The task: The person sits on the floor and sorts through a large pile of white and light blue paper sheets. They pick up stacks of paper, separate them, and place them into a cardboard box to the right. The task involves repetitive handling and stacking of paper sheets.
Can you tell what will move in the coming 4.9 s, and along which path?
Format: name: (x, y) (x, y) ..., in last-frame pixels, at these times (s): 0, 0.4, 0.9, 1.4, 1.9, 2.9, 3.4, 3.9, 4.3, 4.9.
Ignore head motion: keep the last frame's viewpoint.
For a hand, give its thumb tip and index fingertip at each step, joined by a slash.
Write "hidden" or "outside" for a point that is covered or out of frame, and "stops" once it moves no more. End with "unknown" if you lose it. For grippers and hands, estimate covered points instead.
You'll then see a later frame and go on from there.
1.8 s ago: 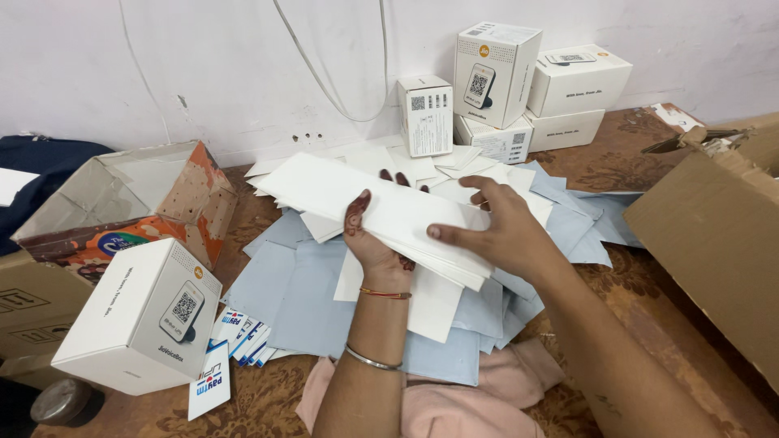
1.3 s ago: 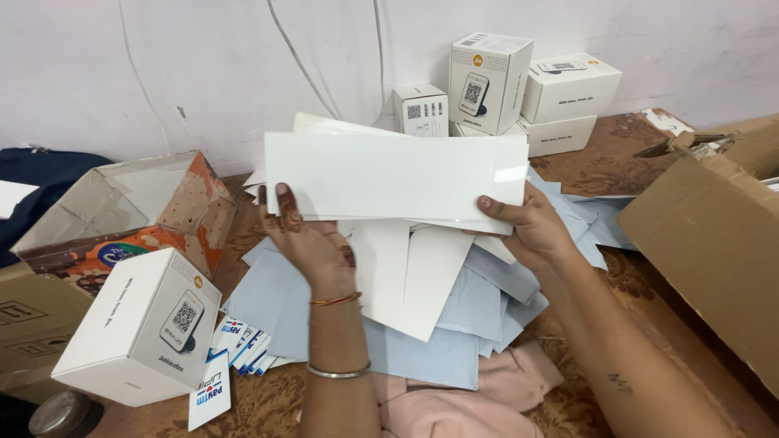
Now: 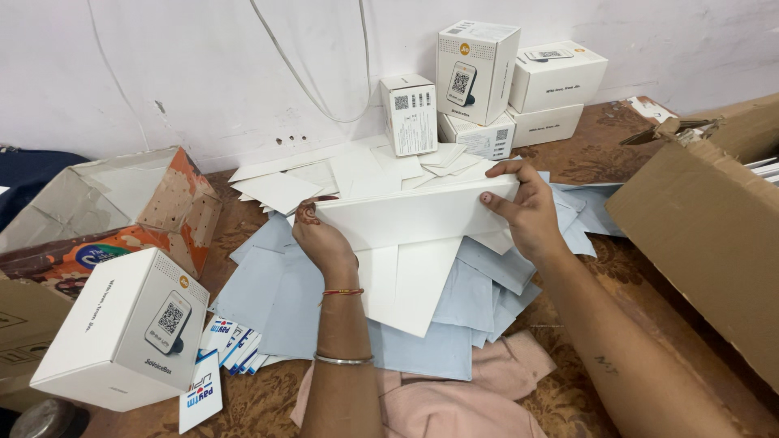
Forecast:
stack of white paper sheets: (416, 213) (420, 224) (409, 218) (397, 215) (574, 186) outside outside outside hidden hidden
stack of white paper sheets: hidden hidden hidden hidden (355, 230) (355, 230) (355, 230) (355, 230) (355, 230) (364, 211)
left hand: (305, 206)/(331, 204) (338, 201)/(338, 217) (328, 190)/(334, 196) (354, 180)/(362, 156) (514, 148)/(523, 121) outside outside outside (536, 224)/(507, 186) (401, 254)/(362, 217)
right hand: (481, 198)/(492, 175) (475, 217)/(482, 185) (472, 266)/(466, 191) (475, 300)/(479, 203) (691, 277)/(683, 182) outside outside outside (595, 235)/(599, 199) (402, 236)/(403, 229)

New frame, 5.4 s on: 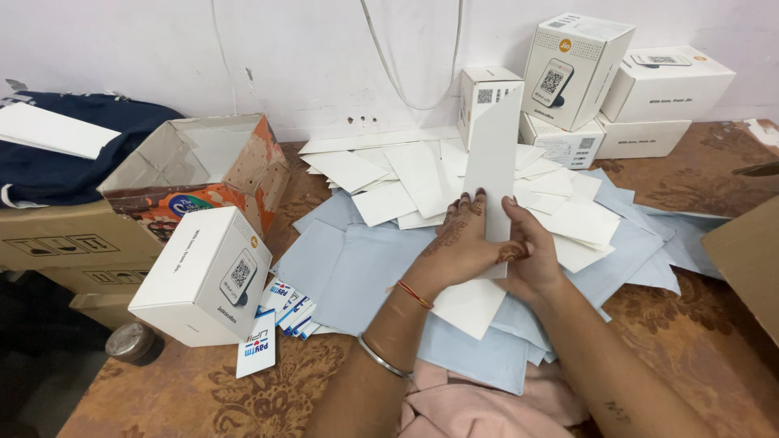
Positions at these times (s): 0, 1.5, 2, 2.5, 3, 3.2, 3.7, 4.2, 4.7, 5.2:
stack of white paper sheets: (492, 176) (533, 181) (571, 163) (538, 197) (535, 199) (535, 182) (436, 240) (398, 224) (393, 220) (460, 195)
left hand: (526, 248)/(478, 189) (570, 267)/(535, 232) (444, 225)/(435, 186) (418, 208)/(417, 202) (518, 252)/(509, 236) (524, 244)/(501, 219) (384, 192)/(402, 183) (357, 208)/(376, 178) (365, 212)/(384, 178) (313, 178)/(347, 153)
right hand: (513, 206)/(479, 198) (589, 184)/(523, 174) (590, 210)/(548, 159) (566, 185)/(513, 175) (580, 173)/(522, 166) (554, 208)/(499, 186) (465, 301)/(447, 244) (495, 207)/(489, 204) (450, 279)/(474, 217) (539, 248)/(542, 158)

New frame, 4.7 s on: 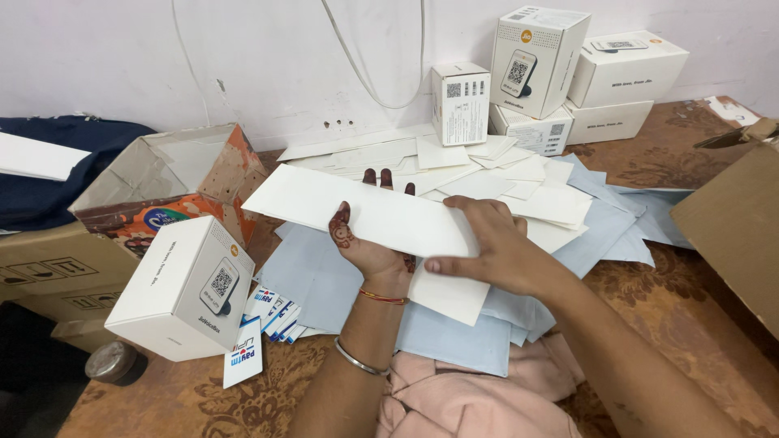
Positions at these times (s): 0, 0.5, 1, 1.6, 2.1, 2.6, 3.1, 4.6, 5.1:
stack of white paper sheets: (371, 214) (434, 185) (433, 196) (435, 208) (446, 169) (515, 171) (504, 189) (441, 211) (444, 208)
left hand: (342, 208)/(360, 174) (287, 177)/(319, 151) (377, 176)/(363, 173) (390, 200)/(368, 207) (315, 176)/(347, 169) (370, 217)/(368, 202) (353, 170)/(342, 167) (368, 190)/(360, 202) (367, 196)/(344, 202)
right hand: (430, 267)/(450, 206) (516, 232)/(511, 142) (491, 232)/(476, 158) (498, 247)/(504, 166) (477, 230)/(508, 178) (549, 158)/(487, 171) (502, 173)/(476, 200) (478, 246)/(448, 178) (512, 171)/(525, 156)

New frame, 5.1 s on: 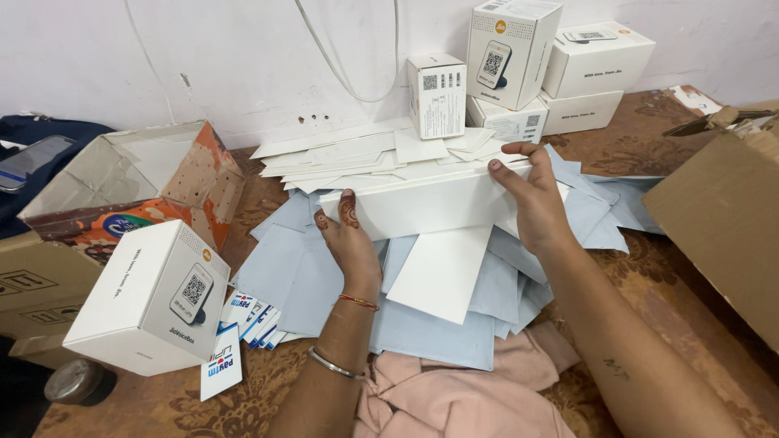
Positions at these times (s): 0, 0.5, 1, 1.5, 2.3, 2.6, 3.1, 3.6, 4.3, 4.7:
stack of white paper sheets: (426, 203) (429, 203) (431, 202) (454, 205) outside outside outside outside outside outside
left hand: (347, 194)/(324, 201) (351, 195)/(344, 198) (353, 183)/(337, 197) (343, 168)/(341, 175) outside outside outside outside outside outside/(765, 251)
right hand: (492, 164)/(505, 148) (512, 162)/(511, 168) (472, 188)/(489, 153) (516, 253)/(522, 150) outside outside outside outside outside outside

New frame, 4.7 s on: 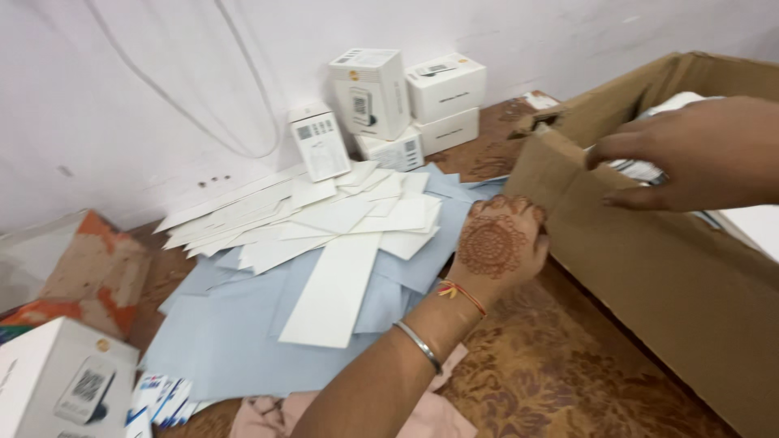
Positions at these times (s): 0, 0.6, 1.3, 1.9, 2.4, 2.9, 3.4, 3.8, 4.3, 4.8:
stack of white paper sheets: (332, 290) (337, 278) (350, 192) (386, 168) (399, 171) (394, 162) (416, 157) (358, 217) (368, 183) (280, 265)
left hand: (547, 237)/(538, 223) (351, 297)/(312, 270) (318, 221)/(317, 224) (331, 240)/(332, 208) (324, 251)/(330, 229) (368, 342)/(341, 277) (383, 295)/(383, 294) (285, 251)/(282, 225) (370, 254)/(358, 234) (222, 239)/(263, 222)
right hand: (631, 201)/(622, 167) (315, 258)/(318, 240) (368, 194)/(336, 185) (401, 179)/(375, 171) (403, 167)/(385, 169) (395, 173)/(383, 166) (419, 162)/(409, 164) (364, 195)/(337, 203) (372, 187)/(354, 181) (290, 313)/(286, 269)

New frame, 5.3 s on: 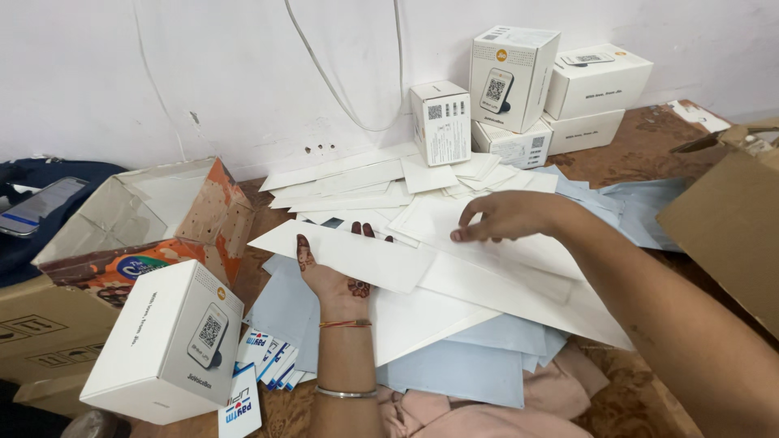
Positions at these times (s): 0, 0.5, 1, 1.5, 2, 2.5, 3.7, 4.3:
stack of white paper sheets: (344, 254) (350, 252) (358, 252) (349, 253) (309, 280) (314, 279) (322, 273) (312, 271)
left hand: (296, 237)/(341, 226) (306, 237)/(342, 214) (298, 243)/(340, 209) (287, 239)/(329, 208) (244, 269)/(290, 219) (254, 267)/(289, 224) (258, 260)/(302, 221) (246, 249)/(297, 205)
right hand: (457, 241)/(469, 232) (440, 185)/(427, 172) (463, 202)/(440, 179) (419, 307)/(387, 269) (392, 204)/(406, 203) (368, 203)/(378, 186) (383, 182)/(363, 187) (396, 225)/(369, 217)

